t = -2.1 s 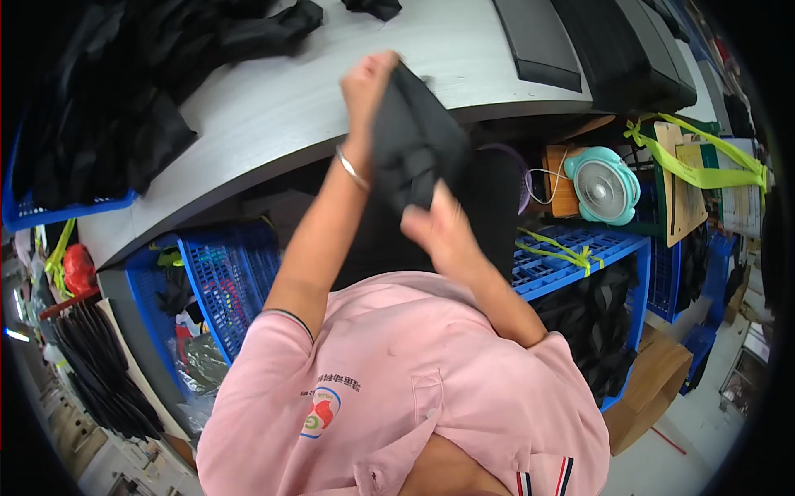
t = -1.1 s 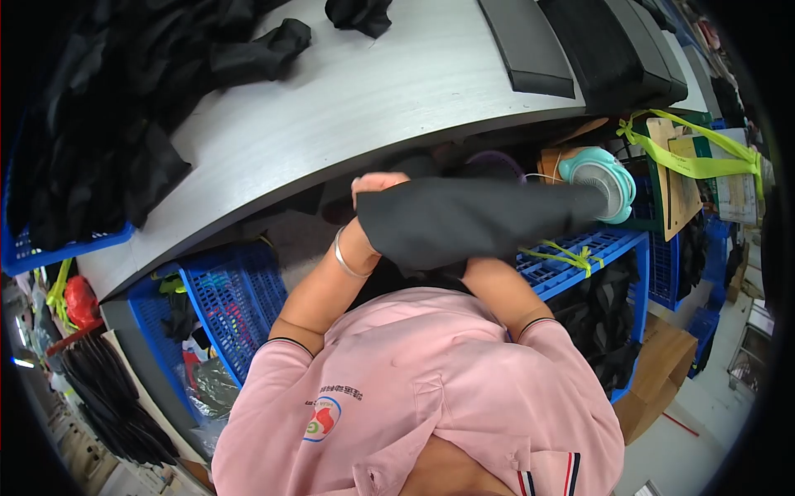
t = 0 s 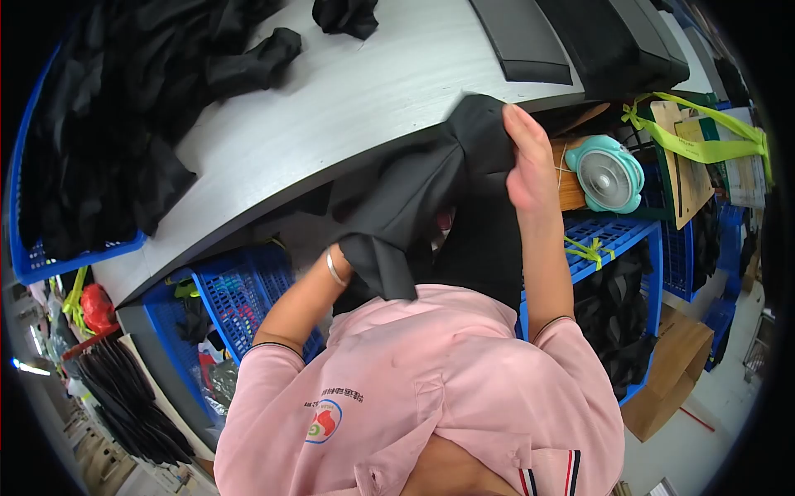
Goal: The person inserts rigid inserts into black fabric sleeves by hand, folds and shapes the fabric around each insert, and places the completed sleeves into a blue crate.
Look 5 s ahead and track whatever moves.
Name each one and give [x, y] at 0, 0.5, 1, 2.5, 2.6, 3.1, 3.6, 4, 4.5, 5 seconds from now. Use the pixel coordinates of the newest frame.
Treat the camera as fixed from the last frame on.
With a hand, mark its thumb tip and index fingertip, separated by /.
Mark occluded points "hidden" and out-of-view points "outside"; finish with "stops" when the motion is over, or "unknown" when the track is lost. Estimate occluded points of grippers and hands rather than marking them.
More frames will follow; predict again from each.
black fabric sleeve: [422, 188] [390, 165] [406, 86] [407, 61] [407, 61] [411, 43] [405, 64] [414, 64] [509, 116] [513, 112]
flat black rigid insert: [522, 37] [522, 37] [522, 37] [450, 187] [482, 185] [468, 164] [447, 125] [439, 146] [470, 173] [496, 199]
left hand: [409, 188]/[414, 157] [420, 168]/[417, 132] [408, 184]/[397, 167] [472, 197]/[475, 175] [452, 170]/[436, 137] [374, 80]/[395, 54] [385, 113]/[413, 84] [429, 117]/[449, 100] [464, 200]/[451, 134] [468, 177]/[489, 140]
right hand: [508, 109]/[488, 105] [458, 146]/[460, 119] [469, 34]/[473, 30] [471, 241]/[473, 210] [499, 234]/[499, 205] [492, 192]/[490, 172] [486, 195]/[490, 164] [467, 197]/[466, 165] [504, 146]/[501, 135] [520, 148]/[511, 136]

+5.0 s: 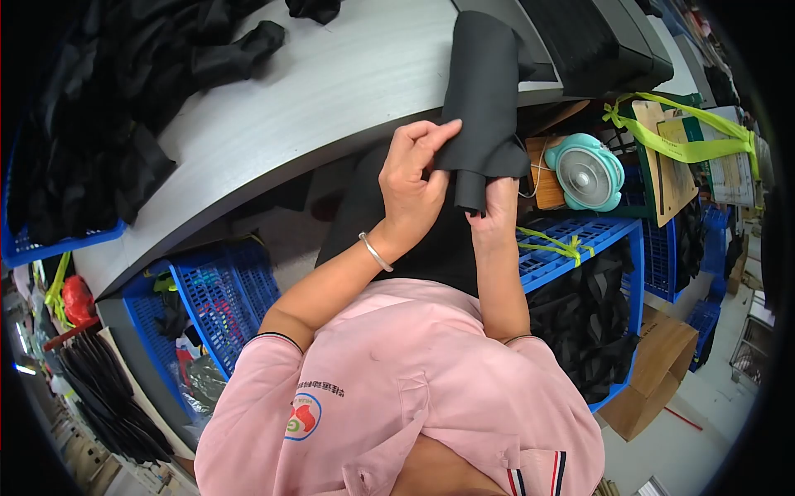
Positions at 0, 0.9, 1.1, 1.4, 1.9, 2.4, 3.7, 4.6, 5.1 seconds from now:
black fabric sleeve: [482, 97] [461, 94] [455, 93] [443, 77] [423, 66] [396, 65] [423, 95] [402, 100] [405, 108]
flat black rigid insert: [470, 190] [458, 178] [445, 176] [411, 152] hidden hidden hidden hidden hidden
left hand: [438, 162]/[458, 124] [438, 176]/[452, 137] [431, 175]/[440, 133] [372, 146]/[377, 115] [395, 149]/[405, 148] [385, 164]/[379, 152] unknown
right hand: [492, 135]/[483, 125] [458, 123]/[459, 120] [453, 116]/[453, 112] [432, 117]/[435, 103] [396, 134]/[399, 112] [368, 135]/[378, 123] [450, 131]/[452, 138] [403, 142]/[409, 142] [477, 142]/[490, 136]

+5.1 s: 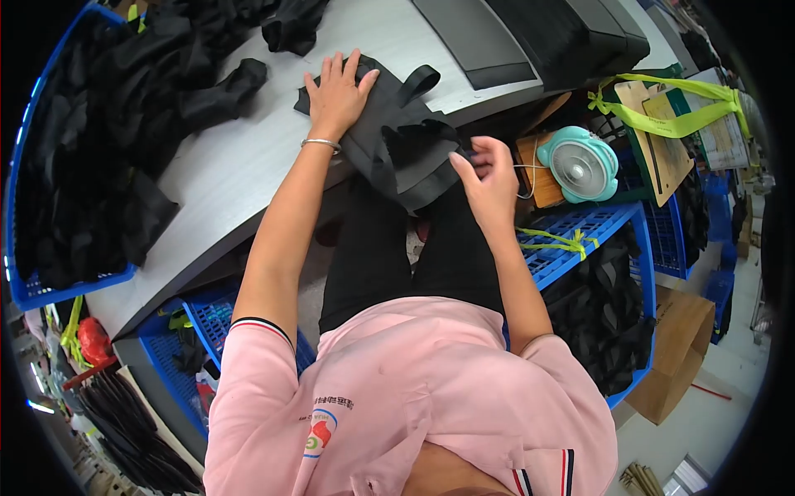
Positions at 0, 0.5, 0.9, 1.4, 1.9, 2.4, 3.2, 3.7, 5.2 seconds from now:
black fabric sleeve: [389, 130] [389, 134] [390, 132] [387, 139] [464, 166] [464, 191] [396, 195] [364, 162] [352, 157]
left hand: [375, 75]/[355, 50] [373, 73]/[352, 50] [375, 76]/[353, 50] [374, 75]/[349, 55] [381, 83]/[358, 60] [360, 123]/[388, 114] [323, 161]/[310, 152] [287, 132]/[284, 134] [260, 136]/[260, 140]
right hand: [462, 153]/[475, 145] [531, 179]/[534, 183] [470, 154]/[477, 157] [459, 194]/[471, 171] [499, 212]/[497, 213] [513, 252]/[518, 239] [468, 227]/[466, 215] [437, 189]/[436, 196] [417, 180]/[423, 196]

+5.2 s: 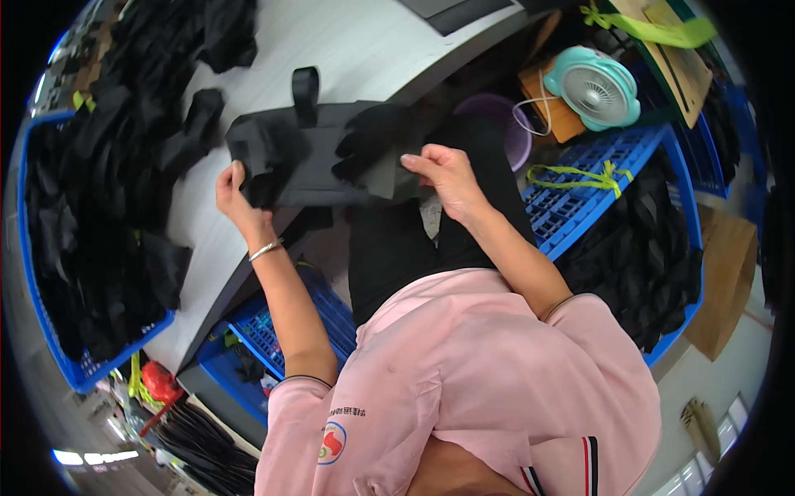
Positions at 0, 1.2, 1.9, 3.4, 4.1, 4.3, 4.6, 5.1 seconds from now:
black fabric sleeve: [329, 154] [692, 247] hidden hidden hidden hidden hidden hidden
black fabric sleeve: [229, 35] [229, 35] [229, 35] [368, 202] [441, 232] [450, 262] [486, 178] [450, 161]
left hand: [235, 163]/[237, 166] [239, 162]/[236, 155] [199, 62]/[177, 55] [448, 265]/[434, 258] [427, 279]/[376, 223] [418, 293]/[390, 204] [507, 357]/[485, 330] [456, 303]/[447, 278]
right hand: [404, 159]/[416, 175] [667, 272]/[669, 260] [491, 180]/[487, 168] [404, 207]/[391, 184] [416, 241]/[399, 219] [409, 310]/[384, 292] [435, 222]/[436, 208] [382, 182]/[394, 181]

